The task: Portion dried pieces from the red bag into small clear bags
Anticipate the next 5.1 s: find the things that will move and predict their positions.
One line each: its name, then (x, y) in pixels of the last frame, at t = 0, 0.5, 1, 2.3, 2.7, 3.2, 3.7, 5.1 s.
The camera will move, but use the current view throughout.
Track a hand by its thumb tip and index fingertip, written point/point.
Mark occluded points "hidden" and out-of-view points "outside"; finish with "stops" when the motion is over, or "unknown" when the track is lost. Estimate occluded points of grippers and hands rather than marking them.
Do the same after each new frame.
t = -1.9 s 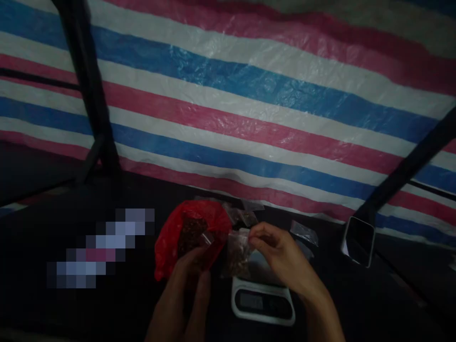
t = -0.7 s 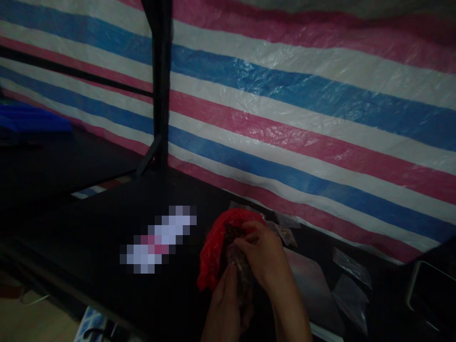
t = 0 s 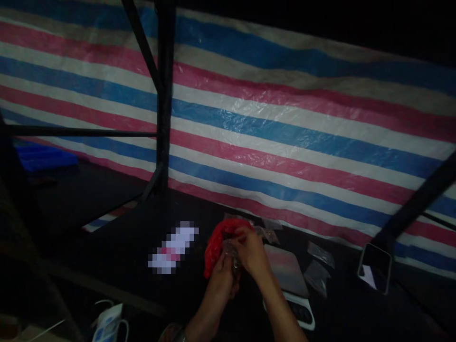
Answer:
small clear zip bag: (232, 257) (232, 257) (239, 251) (226, 251) (226, 249) (229, 251) (278, 259) (300, 258)
left hand: (235, 244)/(238, 253) (230, 255)/(224, 243) (229, 253)/(224, 238) (218, 256)/(216, 243) (218, 259)/(217, 245) (220, 258)/(222, 251) (217, 257)/(215, 247) (228, 213)/(228, 212)
right hand: (234, 242)/(231, 234) (233, 239)/(235, 239) (242, 242)/(237, 242) (232, 238)/(231, 231) (231, 240)/(230, 234) (234, 237)/(235, 230) (286, 247)/(286, 245) (267, 243)/(252, 231)

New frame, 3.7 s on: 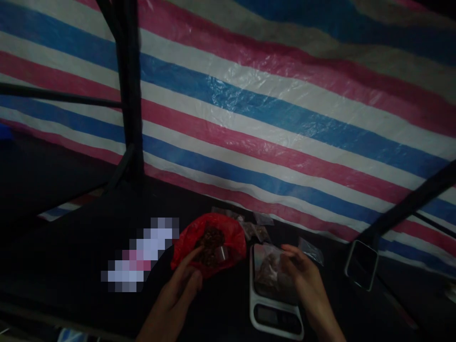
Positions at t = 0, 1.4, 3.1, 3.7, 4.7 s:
small clear zip bag: (270, 268) (303, 282) (303, 282) (272, 271) (266, 284)
left hand: (197, 266)/(197, 249) (212, 215)/(212, 211) unknown
right hand: (279, 251)/(278, 247) (261, 262)/(242, 241) (244, 222)/(235, 204) (282, 251)/(276, 254) (264, 258)/(259, 250)

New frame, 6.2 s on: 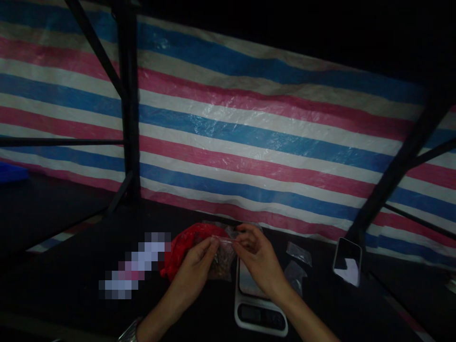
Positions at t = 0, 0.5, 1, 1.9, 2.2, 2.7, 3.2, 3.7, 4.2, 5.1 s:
small clear zip bag: (223, 259) (224, 260) (222, 259) (239, 260) (257, 276) (257, 277) (257, 277) (257, 280) (256, 277) (212, 275)
left hand: (225, 238)/(227, 249) (225, 241)/(227, 249) (226, 241)/(224, 251) (229, 242)/(230, 247) (211, 243)/(214, 249) (197, 265)/(204, 261) (209, 266)/(219, 261) (212, 276)/(228, 269) (208, 281)/(219, 257) (214, 263)/(221, 259)
right hand: (231, 243)/(236, 230) (232, 242)/(239, 232) (228, 244)/(234, 231) (246, 244)/(250, 233) (261, 252)/(263, 245) (265, 249)/(260, 250) (261, 258)/(255, 255) (260, 255)/(256, 256) unknown

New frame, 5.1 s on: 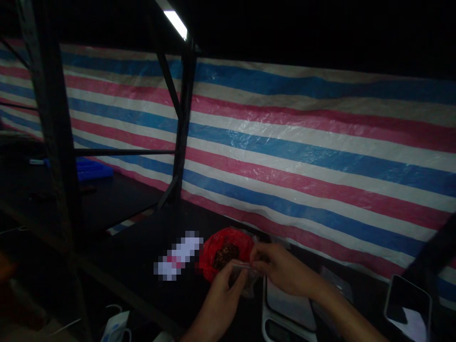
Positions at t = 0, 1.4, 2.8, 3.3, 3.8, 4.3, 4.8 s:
small clear zip bag: (247, 278) (225, 284) (277, 245) (280, 243) (280, 247) hidden hidden
small clear zip bag: (353, 301) (353, 301) (353, 301) (353, 301) (329, 290) (270, 298) (194, 274)
left hand: (248, 268)/(253, 266) (224, 257)/(223, 271) (247, 284)/(237, 268) (228, 274)/(226, 266) (243, 280)/(243, 273) (260, 293)/(253, 261) (209, 268)/(211, 267)
right hand: (256, 268)/(253, 271) (216, 254)/(206, 249) (278, 237)/(278, 244) (288, 247)/(289, 244) (333, 311)/(328, 306) (257, 276)/(253, 274) (237, 266)/(236, 261)

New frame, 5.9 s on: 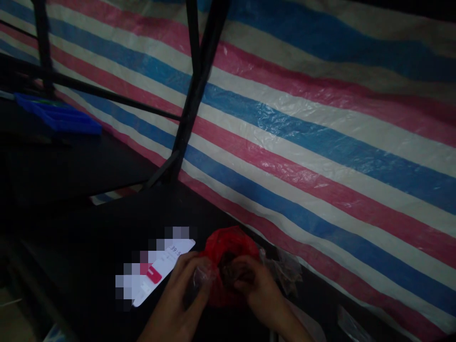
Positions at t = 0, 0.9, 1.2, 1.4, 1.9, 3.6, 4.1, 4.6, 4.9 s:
small clear zip bag: (202, 279) (221, 297) (188, 287) (205, 287) (199, 285) (196, 331) (189, 315) (198, 304) (205, 306)
small clear scoop cup: (232, 274) (244, 289) (237, 283) (233, 281) (225, 276) (233, 298) (227, 289) (228, 286) (221, 304)
left hand: (208, 274)/(212, 260) (223, 298)/(224, 265) (198, 282)/(195, 262) (216, 282)/(213, 272) (211, 264)/(210, 267) (213, 294)/(217, 299) (187, 275)/(201, 283) (203, 299)/(204, 275) (205, 307)/(214, 287)
right hand: (237, 290)/(228, 269) (257, 290)/(230, 267) (247, 278)/(231, 264) (240, 266)/(229, 253) (230, 282)/(218, 266) (248, 311)/(230, 287) (226, 301)/(217, 280) (230, 299)/(225, 276) (232, 313)/(212, 297)

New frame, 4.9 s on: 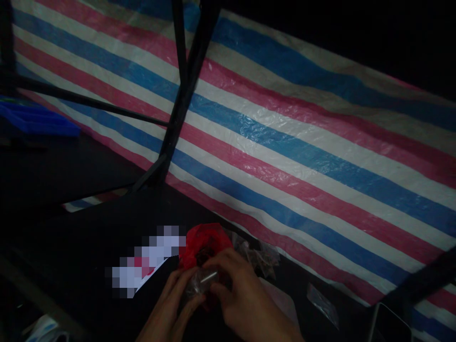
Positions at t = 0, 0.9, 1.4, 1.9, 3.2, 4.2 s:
small clear zip bag: (195, 284) (177, 272) (182, 277) (194, 297) (190, 272) (195, 279)
red plastic bag of dried pieces: (207, 251) (206, 257) (212, 259) (215, 256) stops
left hand: (195, 289)/(202, 273) (190, 263)/(188, 254) (188, 279)/(188, 258) (198, 300)/(202, 273) (203, 268)/(196, 246) (199, 275)/(198, 254)
right hand: (217, 288)/(201, 276) (235, 278)/(228, 273) (249, 282)/(235, 269) (205, 305)/(196, 272) (220, 272)/(211, 256) (215, 275)/(192, 267)

